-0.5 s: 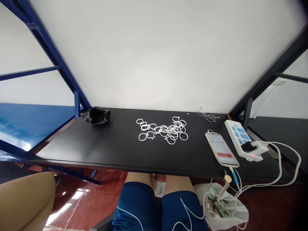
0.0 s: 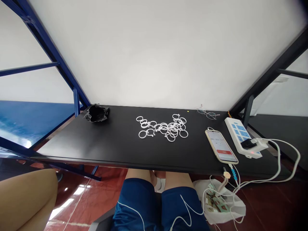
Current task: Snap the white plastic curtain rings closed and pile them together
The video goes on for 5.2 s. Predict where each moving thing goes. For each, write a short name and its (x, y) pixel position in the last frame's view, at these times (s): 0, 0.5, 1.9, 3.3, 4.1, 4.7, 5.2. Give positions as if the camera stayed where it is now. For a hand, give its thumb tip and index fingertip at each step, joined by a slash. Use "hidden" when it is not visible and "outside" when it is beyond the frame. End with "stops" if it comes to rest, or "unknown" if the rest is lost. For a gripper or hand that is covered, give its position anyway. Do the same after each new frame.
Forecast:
white plastic curtain ring: hidden hidden (171, 137) (166, 134) (163, 124) (160, 124) (159, 125)

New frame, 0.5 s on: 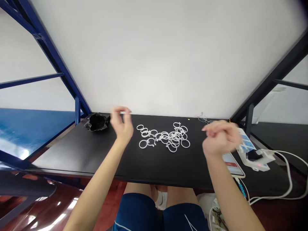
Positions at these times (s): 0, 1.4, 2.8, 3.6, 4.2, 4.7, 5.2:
white plastic curtain ring: hidden (172, 147) (167, 145) (163, 134) (160, 135) (159, 135) (155, 142)
left hand: (129, 111)/(130, 109) (150, 134)/(148, 127) (152, 127)/(154, 126) (165, 138)/(166, 132) (162, 139)/(163, 134) (162, 140)/(161, 134) (159, 151)/(157, 142)
right hand: (213, 121)/(205, 123) (177, 122)/(179, 123) (166, 143)/(169, 143) (163, 134)/(162, 136) (162, 134)/(162, 133) (162, 135)/(162, 135) (170, 128)/(169, 127)

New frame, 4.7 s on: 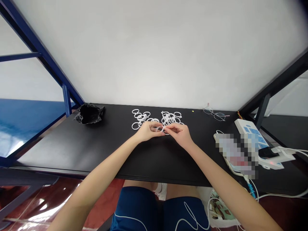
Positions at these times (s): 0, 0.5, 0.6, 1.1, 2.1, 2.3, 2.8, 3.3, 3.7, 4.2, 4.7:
white plastic curtain ring: (161, 130) (156, 138) (156, 139) (156, 141) (155, 143) stops
white plastic curtain ring: hidden (167, 130) (167, 130) (166, 131) (162, 130) (162, 131) (162, 132) (162, 131) (167, 136) (167, 138) (167, 139)
left hand: (165, 135)/(164, 128) (161, 147)/(158, 137) (160, 149)/(159, 138) (160, 150)/(159, 139) (161, 128)/(159, 126) (162, 130)/(160, 127) (161, 132)/(160, 129) (160, 131)/(160, 127) (152, 119)/(150, 118) (152, 125)/(156, 123) (150, 120)/(153, 121)
right hand: (165, 129)/(165, 129) (174, 121)/(173, 120) (172, 123)/(172, 122) (165, 134)/(167, 130) (159, 136)/(159, 126) (158, 136)/(159, 127) (158, 137)/(158, 129) (159, 136)/(160, 129) (163, 141)/(167, 137) (165, 143)/(165, 135) (164, 136)/(167, 133)

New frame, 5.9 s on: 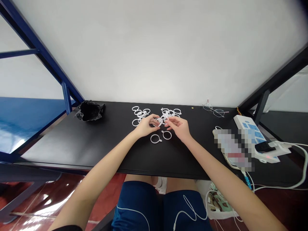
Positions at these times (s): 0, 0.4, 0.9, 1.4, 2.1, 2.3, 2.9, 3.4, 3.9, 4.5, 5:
white plastic curtain ring: (163, 121) (170, 118) (169, 122) (165, 124) (164, 124) (164, 124) (161, 134) stops
white plastic curtain ring: hidden hidden hidden hidden hidden hidden hidden (151, 123) (151, 123) (153, 116) (153, 137)
left hand: (160, 129)/(160, 119) (156, 124)/(156, 119) (164, 129)/(162, 115) (167, 129)/(167, 120) (167, 131)/(167, 124) (166, 130)/(167, 122) (167, 141)/(164, 132) (153, 120)/(154, 121) (154, 128)/(155, 114) (153, 114)/(155, 111) (159, 117)/(158, 118)
right hand: (166, 121)/(166, 120) (173, 116)/(172, 117) (168, 120)/(168, 121) (166, 125)/(164, 120) (164, 127)/(162, 125) (166, 126)/(164, 119) (176, 117)/(173, 115) (177, 117)/(174, 115) (175, 119)/(172, 117) (173, 119)/(171, 118) (162, 128)/(161, 128)

